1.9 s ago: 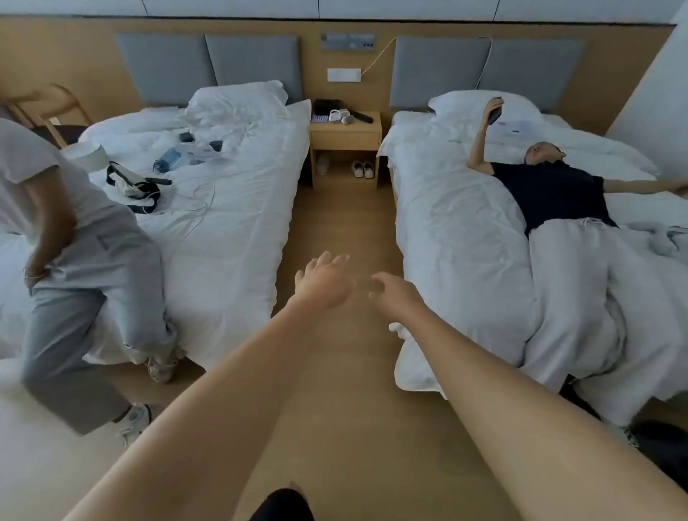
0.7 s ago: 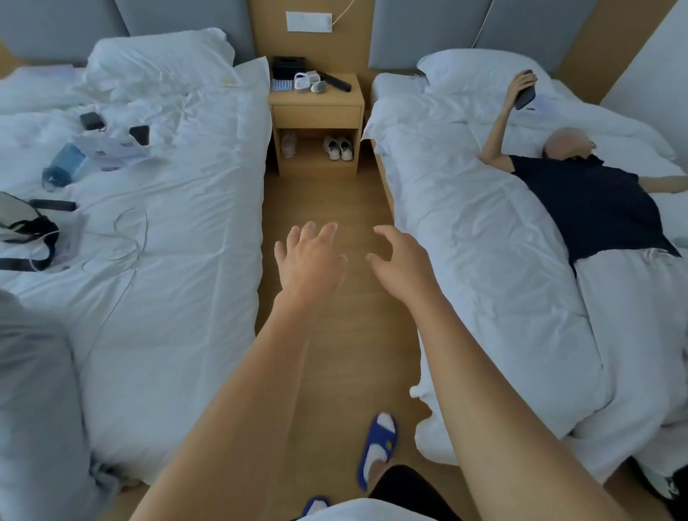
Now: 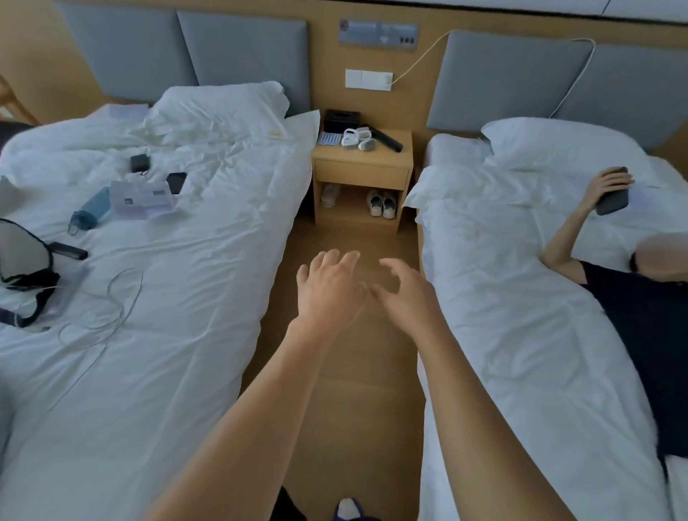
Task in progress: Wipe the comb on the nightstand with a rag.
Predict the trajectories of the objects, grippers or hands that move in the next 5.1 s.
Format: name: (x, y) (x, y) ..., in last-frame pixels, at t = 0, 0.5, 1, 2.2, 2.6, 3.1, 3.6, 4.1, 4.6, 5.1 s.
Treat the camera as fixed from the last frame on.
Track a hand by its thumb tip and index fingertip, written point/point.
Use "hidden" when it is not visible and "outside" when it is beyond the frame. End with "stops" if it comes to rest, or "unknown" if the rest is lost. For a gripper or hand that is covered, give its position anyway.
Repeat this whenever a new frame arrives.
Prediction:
blue and white zigzag rag: (330, 139) (330, 139) (330, 139) (330, 139) (330, 139) (330, 139) (330, 139) (330, 137) (333, 136) (364, 70)
white loop-handled brush: (367, 145) (367, 145) (367, 145) (367, 145) (367, 145) (367, 145) (367, 145) (365, 145) (370, 133) (372, 79)
left hand: (360, 281)/(354, 248) (378, 202)/(378, 180) (359, 142)/(361, 125) (375, 97)/(371, 89) (375, 91)/(373, 86) (359, 106)/(357, 105) (334, 131)/(335, 130) (337, 141)/(334, 137) (332, 134)/(332, 133) (363, 69)/(367, 63)
right hand: (371, 282)/(381, 256) (387, 207)/(396, 194) (370, 142)/(378, 134) (384, 95)/(387, 92) (383, 90)/(387, 88) (372, 109)/(374, 111) (369, 131)/(372, 135) (362, 142)/(371, 145) (370, 132)/(372, 135) (374, 79)/(373, 78)

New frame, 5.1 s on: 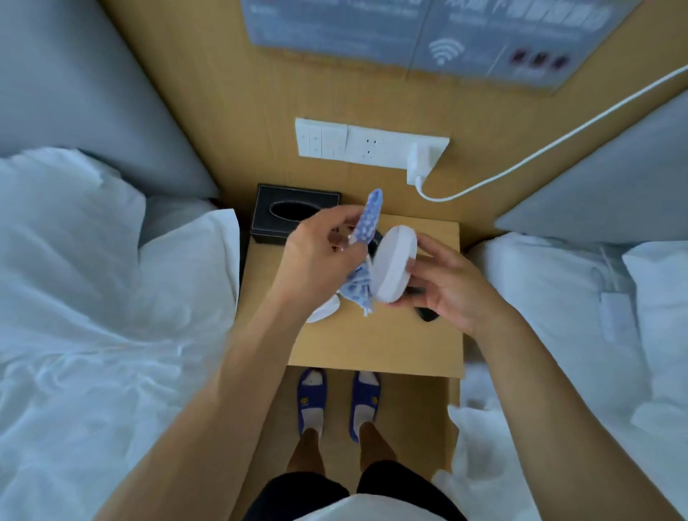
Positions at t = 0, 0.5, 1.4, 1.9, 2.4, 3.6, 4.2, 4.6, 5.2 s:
blue and white zigzag rag: (362, 252) (460, 224) (470, 196) (391, 253) (383, 214) (515, 179) (494, 294) (485, 248) (478, 218)
white loop-handled brush: (392, 264) (469, 245) (486, 221) (445, 209) (453, 200) (545, 245) (574, 209) (555, 166) (556, 163)
left hand: (358, 248)/(373, 216) (436, 240)/(474, 210) (440, 243)/(514, 225) (413, 227)/(420, 198) (384, 167)/(417, 137) (491, 234)/(575, 213) (501, 292)/(558, 238) (499, 229)/(535, 150) (498, 220)/(521, 141)
right hand: (399, 261)/(392, 236) (477, 236)/(457, 202) (493, 215)/(481, 170) (458, 212)/(460, 189) (528, 189)/(458, 193) (551, 257)/(537, 156) (572, 222)/(560, 136) (543, 174)/(541, 117) (542, 164)/(542, 120)

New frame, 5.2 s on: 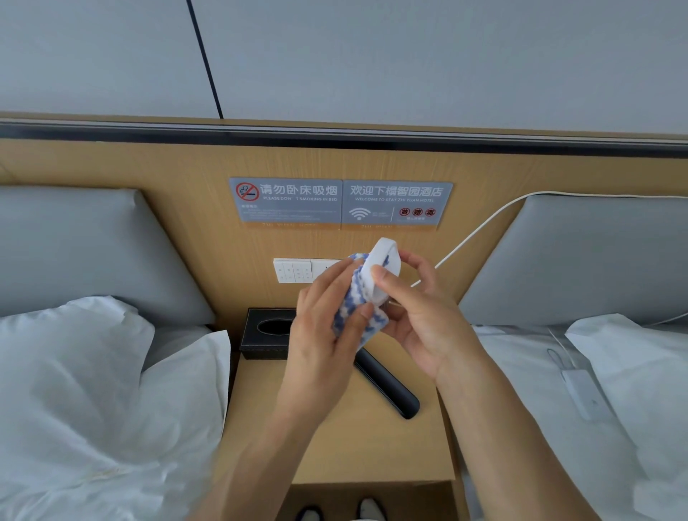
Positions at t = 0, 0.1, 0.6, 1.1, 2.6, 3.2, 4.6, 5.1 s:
blue and white zigzag rag: (357, 303) (355, 302) (339, 311) (334, 300) (338, 300) (311, 322) (268, 401) (250, 411)
white loop-handled brush: (380, 271) (379, 268) (377, 266) (371, 278) (367, 281) (347, 302) (332, 431) (333, 438)
left hand: (363, 302)/(362, 263) (357, 295)/(361, 266) (350, 288)/(353, 269) (351, 263)/(348, 247) (356, 269)/(345, 262) (325, 330)/(318, 303) (255, 385)/(259, 386) (234, 396)/(239, 397)
right hand: (369, 272)/(381, 251) (368, 274)/(381, 248) (376, 282)/(387, 235) (371, 292)/(391, 232) (365, 298)/(369, 267) (352, 313)/(344, 299) (339, 439)/(342, 426) (330, 403)/(325, 392)

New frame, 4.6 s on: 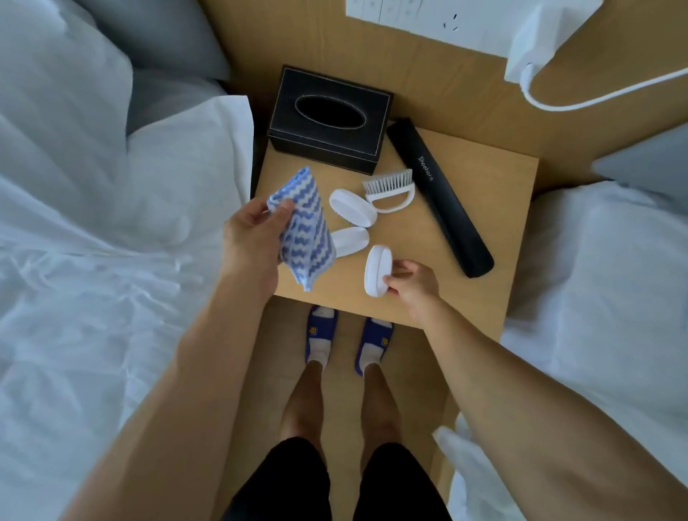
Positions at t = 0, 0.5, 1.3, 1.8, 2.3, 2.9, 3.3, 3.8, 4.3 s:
blue and white zigzag rag: (305, 228) (278, 235) (251, 191) (563, 39) hidden hidden hidden hidden hidden
white loop-handled brush: (348, 242) (348, 242) (329, 199) (587, 123) outside hidden hidden hidden hidden
left hand: (289, 202)/(295, 203) (256, 210)/(263, 211) (227, 167)/(235, 152) (515, 50)/outside unknown
right hand: (383, 280)/(389, 266) (386, 242)/(381, 227) (323, 207)/(347, 200) (628, 80)/(538, 16) unknown

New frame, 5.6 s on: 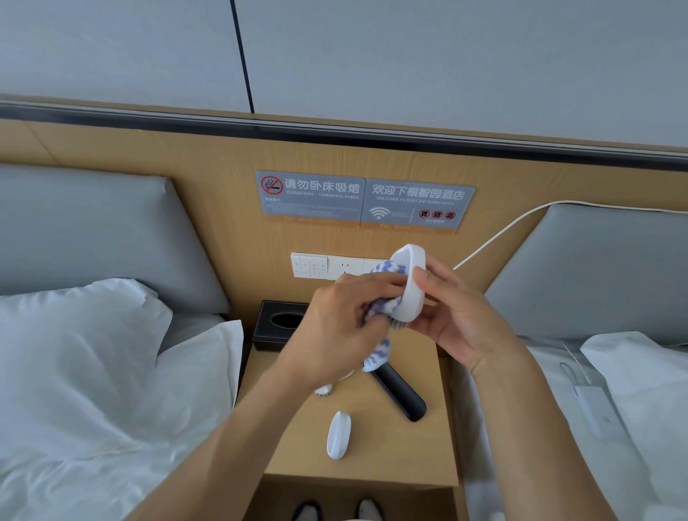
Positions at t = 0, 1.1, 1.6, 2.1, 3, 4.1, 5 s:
blue and white zigzag rag: (380, 314) (385, 314) (360, 326) (358, 325) (344, 313) (330, 331) (243, 410)
white loop-handled brush: (406, 284) (409, 265) (393, 271) (391, 269) (395, 284) (367, 306) (296, 436)
left hand: (374, 315)/(411, 284) (388, 290)/(384, 267) (372, 283)/(369, 275) (374, 293)/(369, 286) (375, 271)/(363, 289) (342, 333)/(348, 309) (239, 392)/(239, 385)
right hand: (409, 272)/(396, 257) (409, 279)/(406, 234) (396, 293)/(405, 220) (392, 289)/(405, 222) (405, 305)/(395, 245) (370, 320)/(356, 308) (297, 448)/(307, 436)

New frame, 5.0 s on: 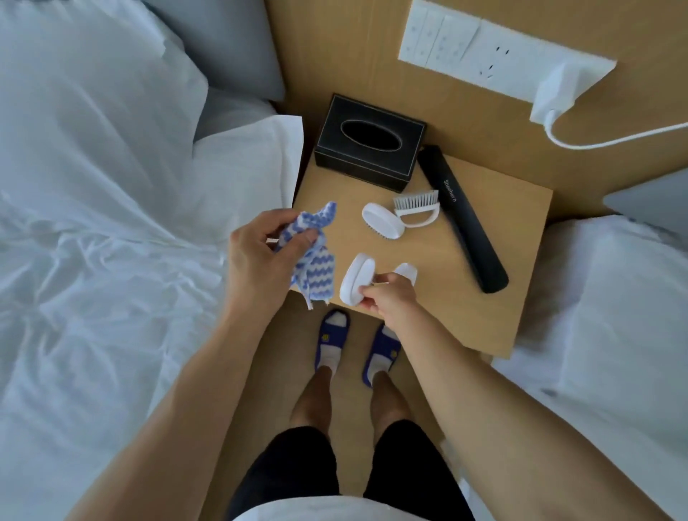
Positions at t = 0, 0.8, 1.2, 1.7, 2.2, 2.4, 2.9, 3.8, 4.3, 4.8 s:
blue and white zigzag rag: (311, 254) (307, 253) (304, 257) (361, 204) (660, 95) outside outside outside outside outside
white loop-handled brush: (357, 279) (342, 280) stops
white loop-handled brush: (383, 220) (383, 220) (379, 224) (420, 192) (620, 171) outside outside outside outside outside
left hand: (307, 228)/(307, 218) (302, 228)/(303, 220) (293, 232)/(297, 224) (354, 169)/(358, 158) (673, 94)/(680, 111) outside outside unknown
right hand: (357, 292)/(368, 281) (389, 235)/(393, 219) (384, 227)/(394, 221) (420, 189)/(432, 197) outside/(673, 66) outside outside unknown

